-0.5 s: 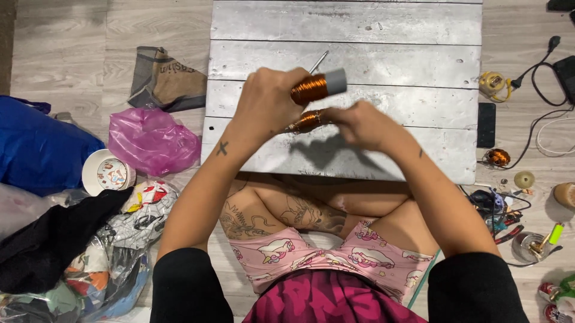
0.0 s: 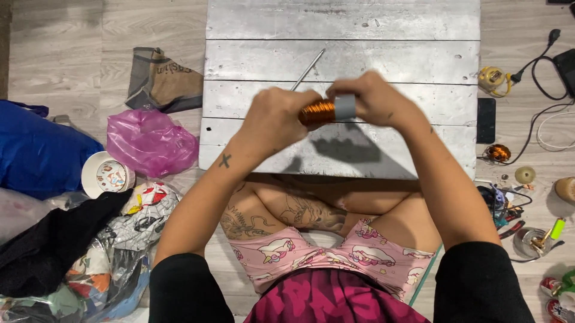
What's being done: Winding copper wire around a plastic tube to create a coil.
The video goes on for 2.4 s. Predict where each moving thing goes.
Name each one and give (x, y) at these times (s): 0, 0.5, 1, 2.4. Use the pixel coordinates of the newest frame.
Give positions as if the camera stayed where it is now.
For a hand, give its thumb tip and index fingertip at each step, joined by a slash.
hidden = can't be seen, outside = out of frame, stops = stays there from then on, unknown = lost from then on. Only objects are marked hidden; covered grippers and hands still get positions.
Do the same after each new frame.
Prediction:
gray plastic tube wound with copper wire: (323, 110) (319, 116) (304, 79) (332, 121)
left hand: (309, 115)/(318, 101) (294, 118)/(307, 102) (285, 90)/(289, 79) (307, 121)/(310, 112)
right hand: (336, 102)/(328, 97) (345, 105)/(344, 107) (328, 130)/(324, 135) (355, 95)/(343, 90)

